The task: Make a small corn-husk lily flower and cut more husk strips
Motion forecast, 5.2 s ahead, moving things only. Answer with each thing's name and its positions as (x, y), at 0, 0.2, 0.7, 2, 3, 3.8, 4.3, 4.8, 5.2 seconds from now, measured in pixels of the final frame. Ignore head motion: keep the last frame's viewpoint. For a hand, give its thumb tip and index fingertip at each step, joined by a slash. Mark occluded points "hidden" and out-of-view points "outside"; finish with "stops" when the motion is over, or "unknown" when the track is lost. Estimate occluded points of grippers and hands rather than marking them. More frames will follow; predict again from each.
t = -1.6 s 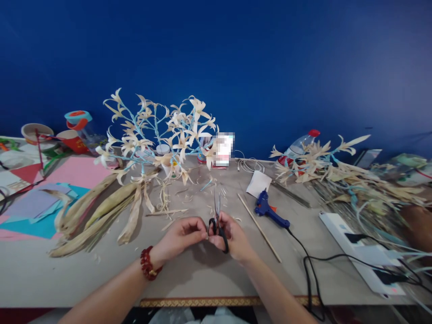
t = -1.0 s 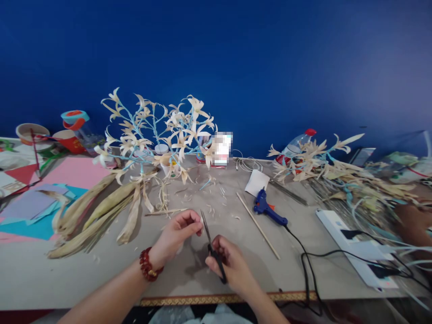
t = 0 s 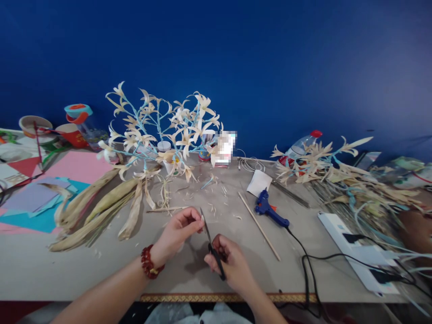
black-handled scissors: (211, 246) (211, 246) (216, 245) (209, 247) (208, 247) (210, 246) (225, 237) stops
left hand: (205, 222)/(200, 223) (205, 221)/(200, 223) (204, 221)/(200, 224) (200, 214)/(196, 217) (199, 214)/(195, 218) (199, 214)/(197, 218) (201, 216)/(200, 219) (207, 223)/(206, 214) (203, 215)/(207, 216)
right hand: (202, 255)/(215, 256) (202, 255)/(216, 256) (208, 252)/(220, 254) (203, 257)/(213, 255) (199, 257)/(212, 255) (201, 257)/(216, 256) (223, 247)/(233, 242) (212, 223)/(208, 215) (210, 216)/(212, 219)

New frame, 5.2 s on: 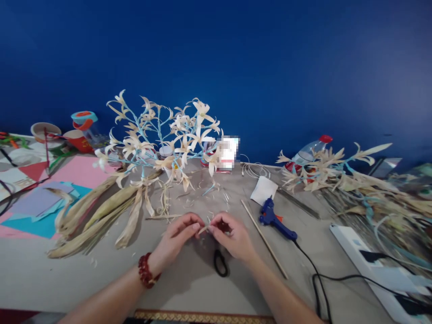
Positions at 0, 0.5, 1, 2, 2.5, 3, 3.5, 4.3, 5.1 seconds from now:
left hand: (202, 226)/(205, 227) (199, 232)/(202, 234) (203, 234)/(209, 238) (193, 223)/(199, 227) (195, 224)/(203, 227) (196, 224)/(204, 228) (196, 226)/(202, 232) (202, 231)/(206, 235) (202, 233)/(203, 239)
right hand: (210, 226)/(211, 230) (208, 232)/(210, 238) (208, 232)/(210, 239) (214, 233)/(215, 238) (214, 233)/(214, 234) (218, 231)/(217, 235) (215, 231)/(215, 235) stops

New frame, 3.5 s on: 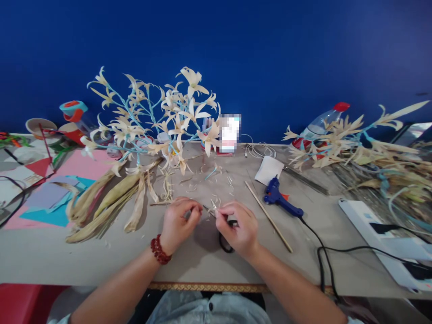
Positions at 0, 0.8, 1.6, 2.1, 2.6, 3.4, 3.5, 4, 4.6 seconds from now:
left hand: (198, 209)/(204, 215) (204, 214)/(209, 217) (205, 216)/(206, 221) (204, 215)/(205, 220) (203, 214)/(204, 220) (204, 215)/(205, 221) (205, 215)/(205, 221) (204, 215)/(204, 221) (200, 214)/(208, 210)
right hand: (217, 213)/(217, 217) (212, 213)/(210, 214) (215, 213)/(212, 210) (218, 210)/(216, 208) (221, 207)/(219, 206) (210, 215)/(211, 215) (211, 214)/(212, 217) (211, 215)/(211, 213) (210, 215)/(211, 217)

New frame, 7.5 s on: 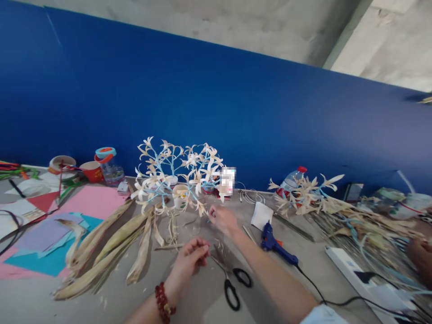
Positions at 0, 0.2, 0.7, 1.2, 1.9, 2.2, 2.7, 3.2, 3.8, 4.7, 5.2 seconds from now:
black-handled scissors: (229, 275) (229, 275) (229, 275) (229, 275) (229, 275) (229, 275) (229, 275) (236, 284) (239, 323) stops
long corn-husk strip: (170, 247) (170, 247) (170, 247) (184, 245) (193, 256) (205, 282) (207, 278) (204, 277) (206, 272) (204, 269) (206, 266)
left hand: (209, 245)/(208, 246) (210, 246)/(208, 250) (220, 257)/(218, 263) (188, 244)/(192, 246) (194, 265)/(205, 262) (203, 287)/(217, 286) (218, 289)/(218, 295) (213, 283)/(212, 286) (212, 275)/(214, 282) (220, 278)/(220, 285) (224, 277)/(222, 287)
right hand: (210, 215)/(210, 216) (206, 213)/(208, 208) (229, 244)/(229, 248) (236, 254)/(234, 258) (232, 273)/(227, 271) (230, 298)/(228, 300) (225, 294)/(221, 297) (242, 294)/(243, 288) outside outside outside

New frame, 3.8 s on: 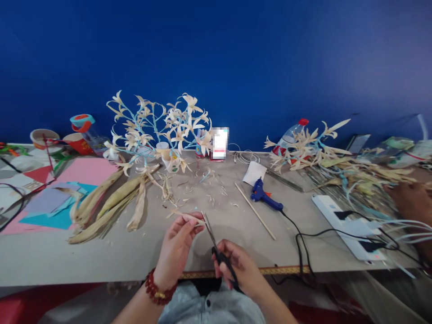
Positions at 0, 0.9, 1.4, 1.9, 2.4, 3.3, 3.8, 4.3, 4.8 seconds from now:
black-handled scissors: (217, 250) (217, 249) (217, 249) (219, 250) (219, 250) (222, 245) (223, 217) (220, 211) (218, 225)
long corn-husk strip: (192, 219) (191, 216) (193, 214) (195, 214) (196, 214) (201, 218) (210, 239) (210, 224) (203, 214)
left hand: (194, 219)/(196, 224) (202, 221)/(202, 226) (205, 220)/(204, 227) (204, 221)/(205, 227) (205, 221)/(205, 228) (204, 223)/(205, 235) (209, 234)/(208, 243) (210, 227)/(206, 233) (202, 221)/(200, 227)
right hand: (216, 263)/(219, 259) (218, 260)/(221, 258) (214, 259)/(223, 258) (216, 259)/(225, 260) (214, 259)/(224, 260) (223, 254)/(226, 249) (210, 233)/(219, 220) (208, 226)/(218, 216) (211, 234)/(218, 232)

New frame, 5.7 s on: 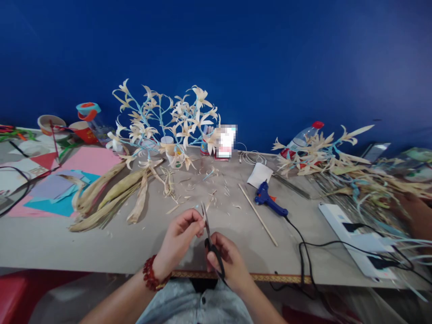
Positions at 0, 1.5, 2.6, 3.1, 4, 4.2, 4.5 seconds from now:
right hand: (209, 255)/(211, 252) (214, 253)/(218, 250) (208, 253)/(223, 250) stops

